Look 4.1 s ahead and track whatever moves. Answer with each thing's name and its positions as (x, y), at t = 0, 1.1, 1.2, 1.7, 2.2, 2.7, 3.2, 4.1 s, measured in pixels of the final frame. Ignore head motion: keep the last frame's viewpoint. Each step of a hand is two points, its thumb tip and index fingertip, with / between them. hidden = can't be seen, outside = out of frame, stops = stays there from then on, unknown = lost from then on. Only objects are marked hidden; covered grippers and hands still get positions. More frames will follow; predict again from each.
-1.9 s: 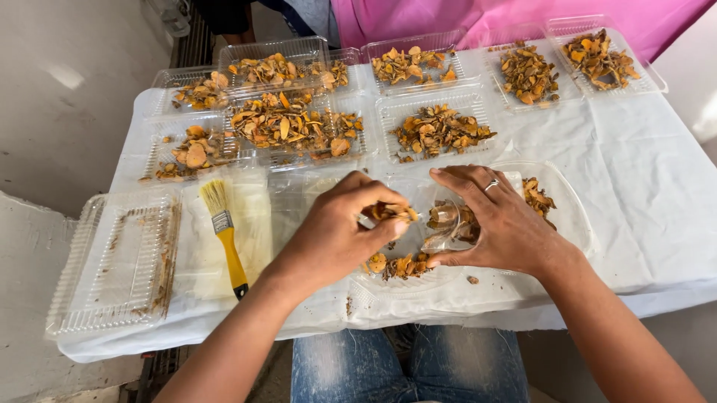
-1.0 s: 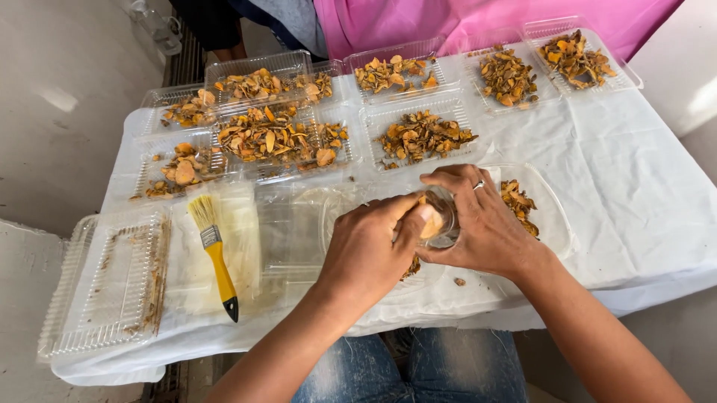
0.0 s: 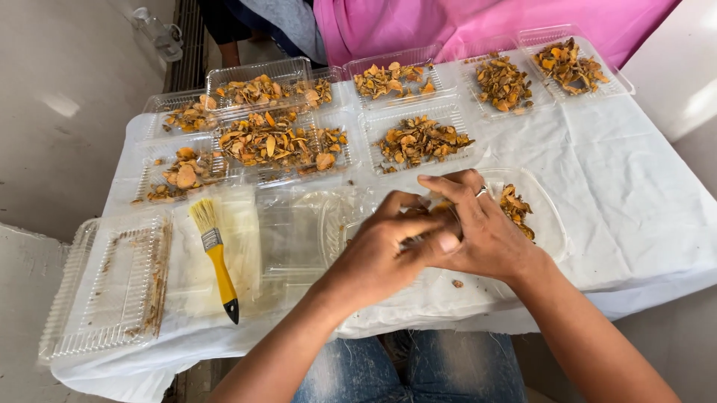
clear zip bag: (439, 215) (430, 191) (425, 190) (451, 207) (493, 188) (492, 181) (474, 198) (454, 198)
bunch of dried turmeric slices: hidden (425, 204) (426, 203) (454, 209) (490, 187) (487, 187) (474, 199) hidden
bunch of dried turmeric slices: (391, 268) (391, 268) (391, 268) (391, 268) (391, 268) (399, 274) (395, 279) (439, 190)
left hand: (449, 244)/(452, 218) (375, 193)/(385, 212) (387, 200)/(402, 187) (468, 273)/(458, 222) (408, 232)/(406, 188) (378, 278)/(401, 269) (362, 278)/(392, 282) (448, 196)/(443, 164)
right hand: (412, 251)/(424, 179) (510, 182)/(511, 199) (481, 237)/(533, 138) (440, 245)/(455, 159) (468, 204)/(509, 144) (467, 216)/(505, 132) (457, 231)/(479, 146) (440, 227)/(454, 138)

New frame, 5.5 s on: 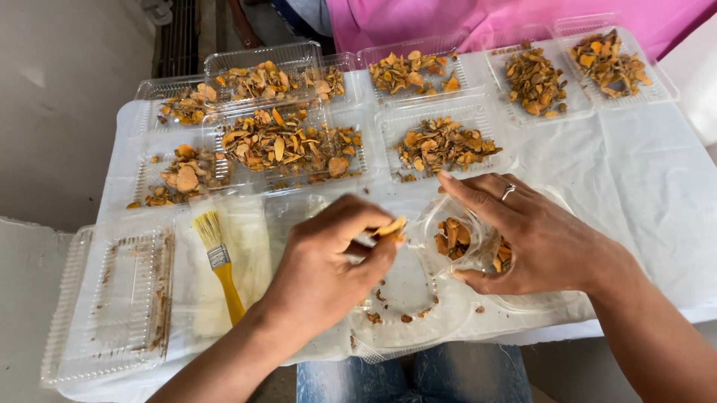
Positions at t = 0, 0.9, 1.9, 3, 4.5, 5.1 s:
clear zip bag: (457, 233) (483, 230) (449, 264) (468, 242) (489, 240) (490, 236)
bunch of dried turmeric slices: (453, 237) (480, 232) (445, 268) (466, 245) (485, 242) (487, 238)
left hand: (395, 244)/(395, 236) (373, 261)/(404, 242) (369, 316)/(389, 311) (439, 260)/(440, 250) (398, 297)/(406, 306) (360, 265)/(394, 257)
right hand: (458, 279)/(443, 175) (486, 277)/(486, 176) (458, 298)/(433, 223) (472, 294)/(458, 199) (491, 284)/(488, 193) (492, 276)/(495, 189)

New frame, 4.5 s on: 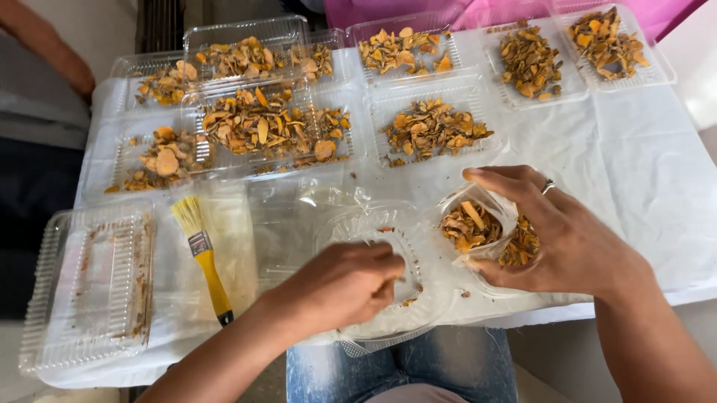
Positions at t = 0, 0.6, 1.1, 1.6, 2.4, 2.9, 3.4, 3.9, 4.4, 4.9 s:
clear zip bag: (475, 223) (475, 219) (471, 226) (460, 232) (532, 212) (498, 210) (421, 255) (406, 282) (421, 315) outside
bunch of dried turmeric slices: (470, 225) (472, 220) (468, 228) (455, 235) (517, 210) (493, 210) (421, 259) (406, 294) (417, 320) outside
left hand: (382, 280)/(390, 289) (345, 248)/(380, 240) (353, 250)/(372, 248) (352, 245)/(376, 237) (389, 277)/(382, 273) (498, 295)/(463, 188) (420, 262)/(405, 224) (384, 268)/(390, 260) (347, 326)/(365, 297) outside
right hand: (476, 268)/(474, 174) (477, 259)/(482, 170) (472, 267)/(474, 177) (466, 274)/(459, 187) (514, 255)/(561, 153) (454, 260)/(556, 164) (457, 221)/(441, 209) (432, 256)/(418, 236) (461, 286)/(458, 263) (489, 285)/(465, 235)

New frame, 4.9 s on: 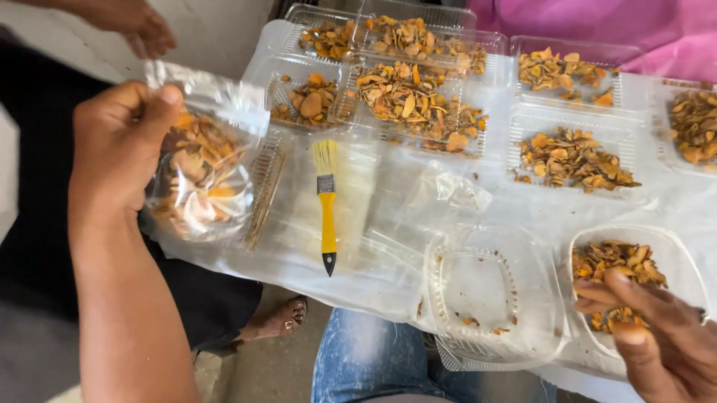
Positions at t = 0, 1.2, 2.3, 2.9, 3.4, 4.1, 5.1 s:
clear zip bag: (204, 162) (213, 181) (213, 181) (213, 181) hidden hidden hidden
clear zip bag: (437, 207) (432, 205) (598, 312) (641, 334) (701, 334) outside outside
yellow paintbrush: (327, 201) (328, 202) (310, 206) stops
bunch of dried turmeric slices: (202, 174) (209, 186) (209, 186) (209, 186) hidden hidden hidden
left hand: (176, 84)/(138, 138) (345, 240)/(332, 218) (621, 322)/(634, 217) (637, 342)/(666, 236) (691, 319)/(706, 297) (631, 307)/(675, 270) (692, 274)/(713, 275)
right hand: (630, 331)/(613, 273) (447, 198)/(474, 172) (528, 349)/(634, 241) (578, 344)/(680, 282) (640, 335)/outside outside (683, 331)/outside

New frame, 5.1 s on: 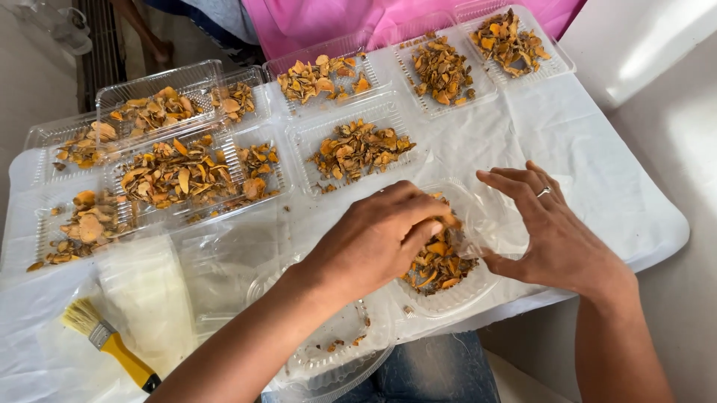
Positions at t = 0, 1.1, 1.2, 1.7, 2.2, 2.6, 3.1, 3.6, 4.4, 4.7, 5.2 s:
clear zip bag: (493, 222) (480, 223) (481, 220) (524, 213) (583, 249) (457, 288) (395, 270) (395, 265) (390, 265) (390, 266) (406, 263)
round clear clamshell container: (387, 285) (387, 285) (387, 285) (384, 289) (397, 281) (392, 271) (378, 271) stops
bunch of dried turmeric slices: (439, 255) (439, 255) (439, 255) (422, 237) (343, 236) (328, 277) (333, 275) (348, 279) (351, 270) (359, 268) (343, 273)
left hand: (436, 226)/(450, 219) (439, 218)/(477, 179) (431, 211)/(466, 175) (375, 222)/(364, 225) (341, 274)/(334, 285) (367, 330)/(377, 329) (323, 315)/(318, 269) (313, 292)/(340, 272) (336, 274)/(341, 244) (365, 282)/(349, 278) (350, 321)/(331, 265)
right hand: (483, 258)/(479, 176) (464, 258)/(474, 164) (468, 259)/(477, 165) (503, 265)/(539, 157) (548, 311)/(622, 175) (447, 345)/(413, 242) (396, 322)/(353, 224) (394, 308)/(359, 232) (381, 313)/(359, 217) (385, 322)/(357, 225) (413, 325)/(388, 217)

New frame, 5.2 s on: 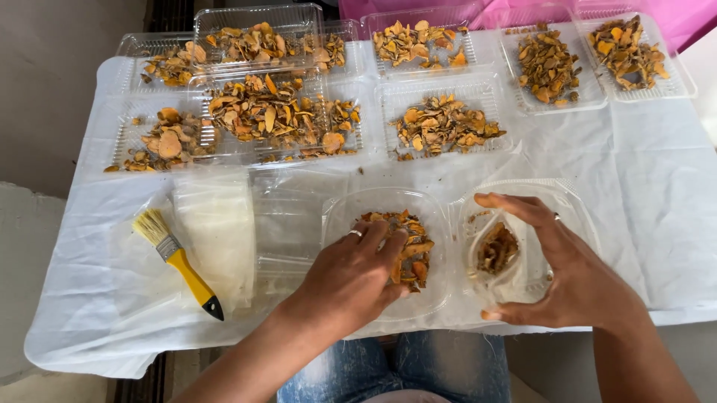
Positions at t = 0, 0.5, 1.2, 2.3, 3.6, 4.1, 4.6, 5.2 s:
clear zip bag: (496, 251) (483, 254) (481, 259) (480, 251) (509, 268) (515, 259) (495, 256) (500, 258)
bunch of dried turmeric slices: (403, 249) (404, 250) (413, 267) (467, 252) hidden (508, 258) (492, 260) (495, 264)
left hand: (407, 296)/(401, 236) (386, 272)/(418, 241) (382, 274)/(404, 275) (440, 268)/(458, 248) (507, 289)/(521, 245) (453, 252)/(457, 231) (418, 279)/(418, 247) (410, 274)/(427, 256)
right hand: (487, 314)/(490, 200) (465, 304)/(460, 205) (467, 308)/(459, 213) (463, 304)/(480, 200) (476, 295)/(511, 219) (493, 292)/(518, 205) (475, 291)/(493, 209) (484, 291)/(497, 213)

